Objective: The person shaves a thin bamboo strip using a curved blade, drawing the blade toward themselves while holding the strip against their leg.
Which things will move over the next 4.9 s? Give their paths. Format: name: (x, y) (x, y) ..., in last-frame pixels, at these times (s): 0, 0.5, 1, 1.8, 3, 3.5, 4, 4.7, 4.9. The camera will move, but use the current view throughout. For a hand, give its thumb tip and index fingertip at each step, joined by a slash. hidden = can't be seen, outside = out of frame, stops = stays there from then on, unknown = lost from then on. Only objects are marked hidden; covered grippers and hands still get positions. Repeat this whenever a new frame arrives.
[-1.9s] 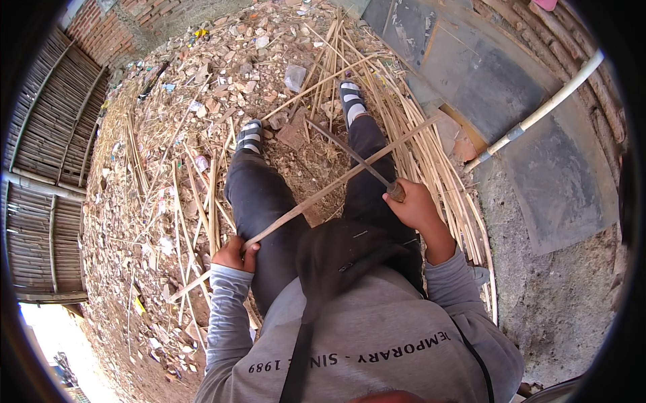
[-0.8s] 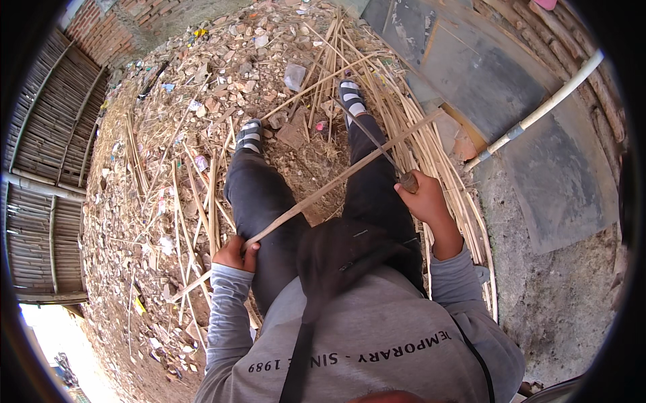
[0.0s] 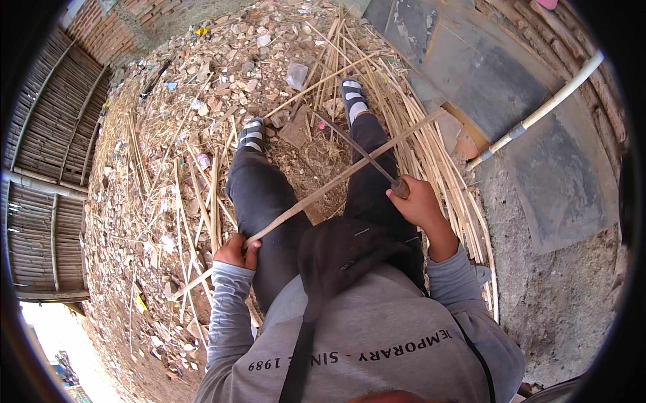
curved blade with wooden handle: (364, 153) (365, 155) (366, 154) (368, 156) (371, 159) (367, 161) (353, 175) (367, 154) (348, 175)
right hand: (389, 193)/(398, 185) (389, 194)/(397, 187) (387, 194)/(396, 188) (385, 196)/(395, 192) (384, 200)/(393, 196) (393, 199)/(401, 194) (391, 205)/(399, 196) (396, 191)/(403, 182) (383, 206)/(393, 199)

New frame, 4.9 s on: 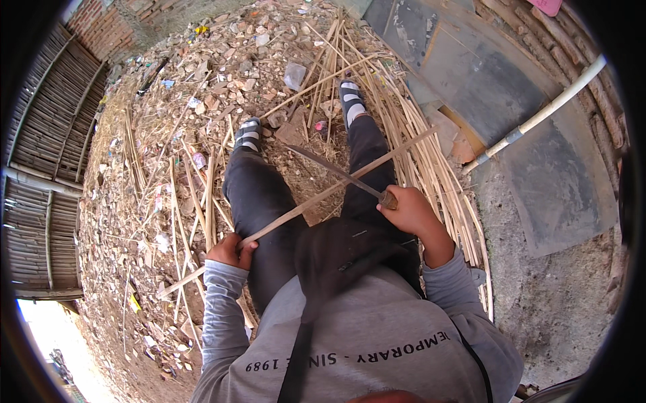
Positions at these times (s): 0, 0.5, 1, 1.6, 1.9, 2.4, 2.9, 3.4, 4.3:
curved blade with wooden handle: (345, 176) (348, 174) (366, 156) (360, 164) (352, 173) (355, 177) (361, 173) (370, 162) (355, 169)
right hand: (380, 208)/(390, 202) (380, 208)/(389, 201) (391, 198)/(400, 193) (388, 200)/(396, 192) (383, 208)/(392, 201) (387, 210)/(394, 203) (390, 210)/(397, 201) (398, 202)/(406, 195) (389, 205)/(396, 196)

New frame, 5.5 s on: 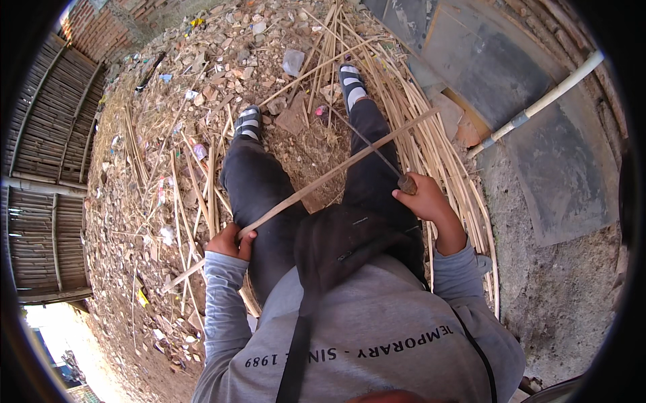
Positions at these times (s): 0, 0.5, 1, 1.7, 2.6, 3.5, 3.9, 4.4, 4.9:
curved blade with wooden handle: (371, 146) (374, 147) (371, 145) (367, 146) (383, 135) (378, 134) (355, 154) (395, 137) (370, 143)
right hand: (396, 192)/(406, 187) (393, 194)/(403, 189) (391, 194)/(399, 188) (402, 184)/(411, 176) (406, 179)/(415, 171) (400, 175)/(409, 168) (386, 192)/(394, 181) (407, 178)/(414, 171) (396, 181)/(405, 176)

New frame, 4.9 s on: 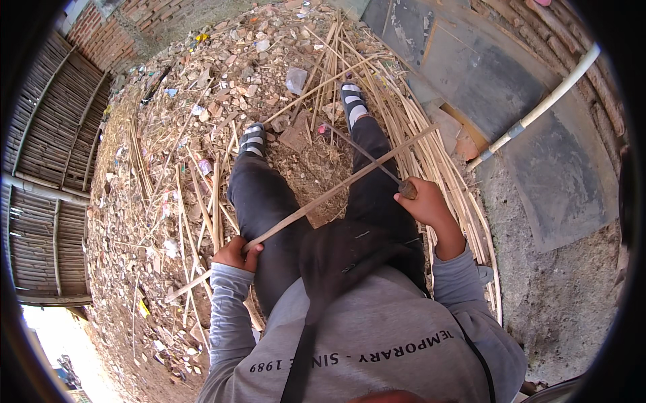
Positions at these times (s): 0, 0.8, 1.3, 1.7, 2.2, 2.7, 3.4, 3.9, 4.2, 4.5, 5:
curved blade with wooden handle: (372, 159) (400, 155) (381, 160) (382, 159) (383, 161) (384, 162) (383, 163) (392, 152) (361, 169) (372, 154) (363, 160)
right hand: (397, 196)/(406, 191) (412, 193)/(419, 187) (401, 199)/(410, 192) (402, 199)/(410, 193) (401, 200)/(409, 196) (398, 201)/(406, 198) (397, 205)/(405, 199) (417, 191)/(425, 185) (400, 198)/(409, 190) (403, 194)/(413, 187) (397, 195)/(406, 187)

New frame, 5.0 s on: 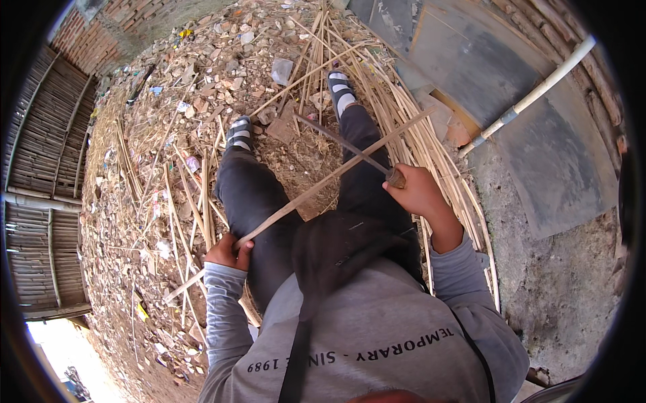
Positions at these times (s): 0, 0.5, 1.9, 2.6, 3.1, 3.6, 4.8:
right hand: (389, 185)/(398, 176) (385, 189)/(393, 181) (390, 182)/(399, 176) (384, 188)/(393, 179) (381, 191)/(389, 178) (379, 192)/(387, 185) (383, 188)/(391, 181)

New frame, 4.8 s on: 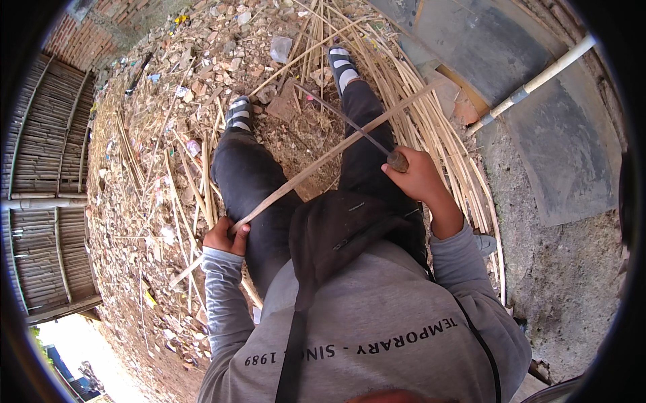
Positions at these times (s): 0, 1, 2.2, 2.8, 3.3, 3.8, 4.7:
curved blade with wooden handle: (353, 125) (355, 119) (346, 144) (353, 135) (352, 135) (354, 136) (350, 129)
right hand: (385, 166)/(394, 158) (385, 165)/(395, 158) (382, 181)/(390, 171) (382, 178)/(391, 169) (380, 178)/(389, 169) (380, 178)/(390, 169) (387, 167)/(397, 158)

